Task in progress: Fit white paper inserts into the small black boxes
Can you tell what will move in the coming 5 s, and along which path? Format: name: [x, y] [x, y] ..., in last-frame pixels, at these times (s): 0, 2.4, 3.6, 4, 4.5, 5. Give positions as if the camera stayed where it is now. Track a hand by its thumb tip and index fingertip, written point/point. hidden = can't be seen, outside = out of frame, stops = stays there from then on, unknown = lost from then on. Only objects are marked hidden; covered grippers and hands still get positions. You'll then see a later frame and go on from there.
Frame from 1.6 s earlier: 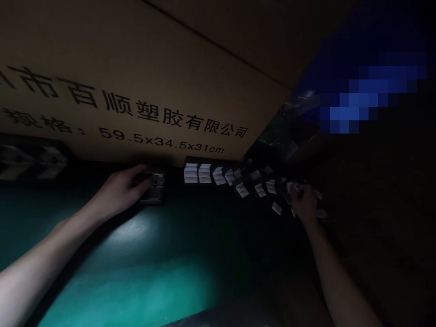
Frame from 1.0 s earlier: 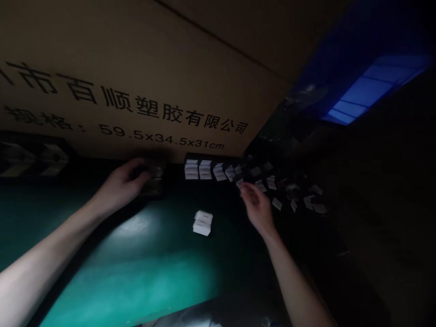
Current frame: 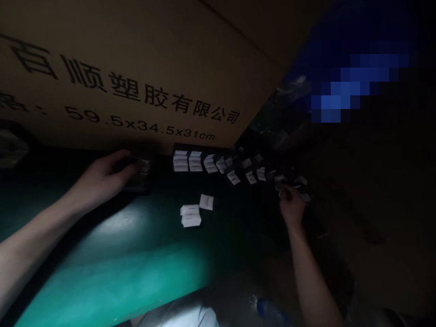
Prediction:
small black box: [138, 175] [140, 176] [147, 168] [157, 172] [159, 174] [160, 177]
folded white paper insert: hidden hidden [174, 173] [172, 172] [158, 177] [159, 179]
left hand: [140, 163]/[141, 158] [141, 163]/[141, 158] [143, 167]/[146, 152] [156, 179]/[157, 156] [165, 185]/[167, 169] [166, 184]/[170, 161]
right hand: [282, 191]/[278, 186] [276, 173]/[277, 174] [173, 171]/[177, 170] [171, 175]/[177, 177] [163, 184]/[159, 183] [169, 183]/[162, 185]

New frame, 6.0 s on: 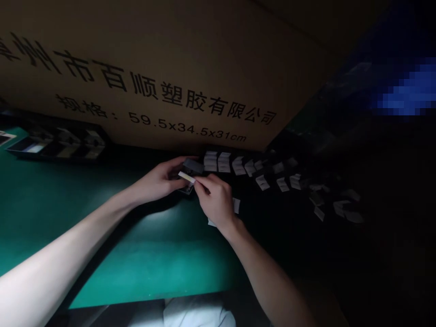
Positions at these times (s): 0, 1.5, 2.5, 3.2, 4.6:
left hand: [193, 181]/[200, 162] [191, 180]/[196, 160] [190, 178]/[196, 155] [191, 178]/[196, 171] [193, 175]/[192, 161]
right hand: [196, 181]/[188, 179] [197, 191]/[186, 172] [195, 192]/[185, 169] [197, 190]/[187, 167] [196, 190]/[186, 173]

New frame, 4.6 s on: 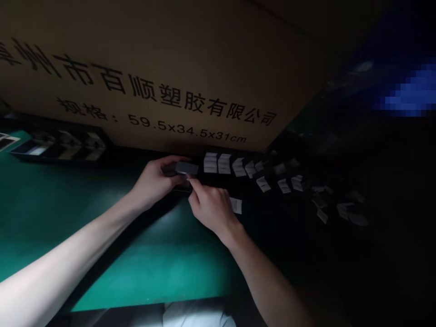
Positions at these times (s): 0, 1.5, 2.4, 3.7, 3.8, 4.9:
small black box: [185, 174] [191, 176] [197, 179] stops
folded white paper insert: hidden [187, 176] [197, 180] stops
left hand: [192, 176]/[191, 162] [191, 183]/[197, 173] [190, 180]/[200, 166] [191, 181]/[200, 169] stops
right hand: [196, 192]/[185, 174] [198, 192]/[185, 171] [205, 181]/[195, 162] stops

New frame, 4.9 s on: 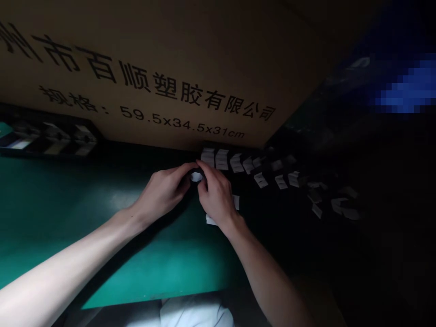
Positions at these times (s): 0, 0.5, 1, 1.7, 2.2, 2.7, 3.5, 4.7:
small black box: [196, 176] [195, 175] [195, 175] [196, 175] [195, 174] [194, 173] [191, 168] [178, 166]
folded white paper insert: [196, 176] [196, 175] [195, 176] [196, 176] [196, 175] [195, 173] [191, 167] [180, 163]
left hand: [187, 179]/[198, 166] [189, 179]/[198, 163] [191, 177]/[198, 163] [189, 177]/[198, 165] [190, 178]/[198, 162] [190, 178]/[197, 160] [185, 171]/[189, 156] [181, 160]/[182, 155]
right hand: [205, 178]/[194, 161] [205, 178]/[195, 157] [204, 177]/[196, 159] [205, 176]/[197, 163] [205, 175]/[195, 162] [204, 176]/[195, 159] [201, 172]/[214, 142] unknown

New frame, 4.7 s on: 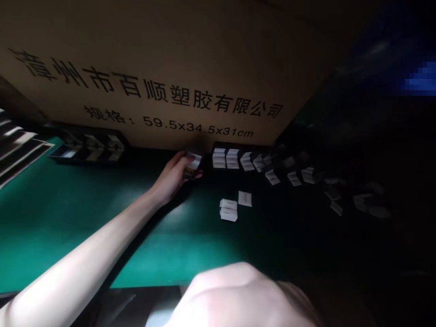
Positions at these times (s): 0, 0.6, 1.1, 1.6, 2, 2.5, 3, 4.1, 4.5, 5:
small black box: [191, 165] [190, 165] [188, 164] [190, 164] [191, 164] [197, 165] [203, 167] [203, 166] [201, 164] [199, 162]
stack of white paper inserts: [228, 210] [228, 210] [226, 206] [193, 177] [202, 171] stops
left hand: [194, 159]/[194, 155] [188, 151]/[195, 157] [173, 142]/[194, 153] unknown

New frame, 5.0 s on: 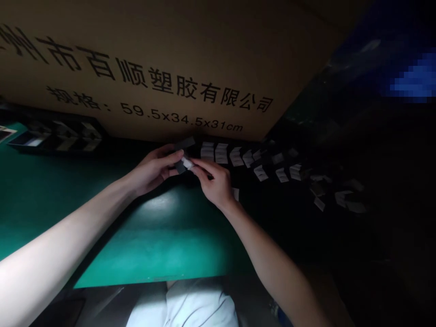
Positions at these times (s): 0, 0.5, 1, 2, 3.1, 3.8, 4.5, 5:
small black box: [184, 156] [185, 157] [180, 157] [175, 154] [173, 156] [176, 158] [177, 158] [185, 162]
stack of white paper inserts: [187, 163] [186, 163] [183, 164] [174, 159] [172, 158] [175, 161] [177, 160] [184, 164]
folded white paper insert with print: [236, 193] [236, 193] [236, 193] [236, 193] [230, 193] [193, 188] [195, 180] [201, 159]
left hand: [185, 152]/[182, 152] [186, 153]/[183, 153] [181, 155]/[182, 145] [176, 147]/[184, 146] [186, 162]/[182, 151] [178, 146]/[186, 150] [173, 144]/[187, 150] [181, 150]/[191, 155]
right hand: [195, 167]/[186, 162] [193, 168]/[183, 164] [197, 169]/[184, 167] [204, 169]/[190, 168] [225, 183]/[237, 188] [197, 186]/[197, 186] [196, 181]/[192, 180] [214, 167]/[206, 166]

